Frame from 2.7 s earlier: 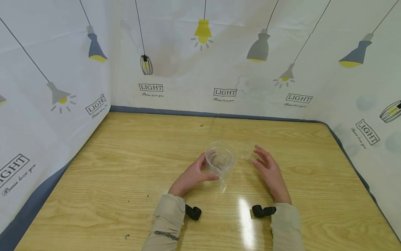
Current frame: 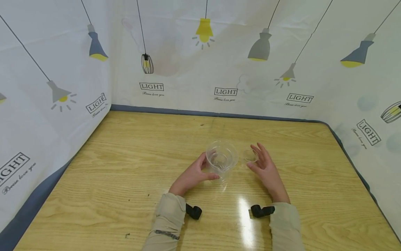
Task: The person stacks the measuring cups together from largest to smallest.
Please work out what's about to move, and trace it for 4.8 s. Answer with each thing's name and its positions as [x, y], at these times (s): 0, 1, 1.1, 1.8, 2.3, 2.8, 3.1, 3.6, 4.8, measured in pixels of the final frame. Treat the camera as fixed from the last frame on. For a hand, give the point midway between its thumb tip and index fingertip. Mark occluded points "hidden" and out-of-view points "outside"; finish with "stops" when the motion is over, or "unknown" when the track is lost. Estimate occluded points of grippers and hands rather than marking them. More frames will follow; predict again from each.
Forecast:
small clear plastic measuring cup: [249, 157] [249, 158] [249, 158] [252, 159] [252, 160] [252, 161] [252, 161] [253, 160] [257, 159]

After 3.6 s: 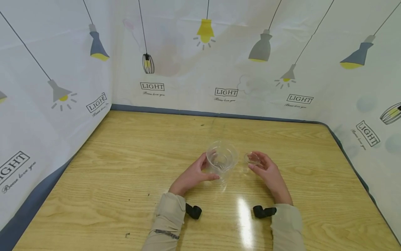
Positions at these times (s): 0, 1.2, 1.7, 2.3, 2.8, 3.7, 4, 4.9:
small clear plastic measuring cup: [253, 160] [257, 159] [257, 158] [258, 154] [260, 150] [264, 148] [265, 147] [252, 147]
right hand: [250, 156] [253, 154] [254, 154] [255, 150] [257, 147] [261, 142] [263, 142] [248, 142]

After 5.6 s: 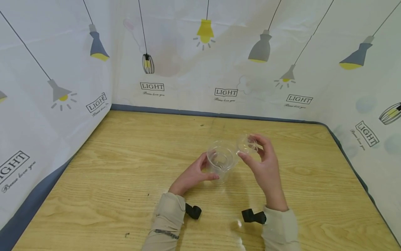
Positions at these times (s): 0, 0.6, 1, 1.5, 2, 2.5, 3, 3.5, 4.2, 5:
small clear plastic measuring cup: [247, 146] [241, 148] [240, 148] [236, 151] [232, 152] [227, 152] [226, 153] stops
right hand: [244, 143] [238, 145] [237, 145] [234, 146] [229, 148] [224, 148] [224, 149] [222, 150] stops

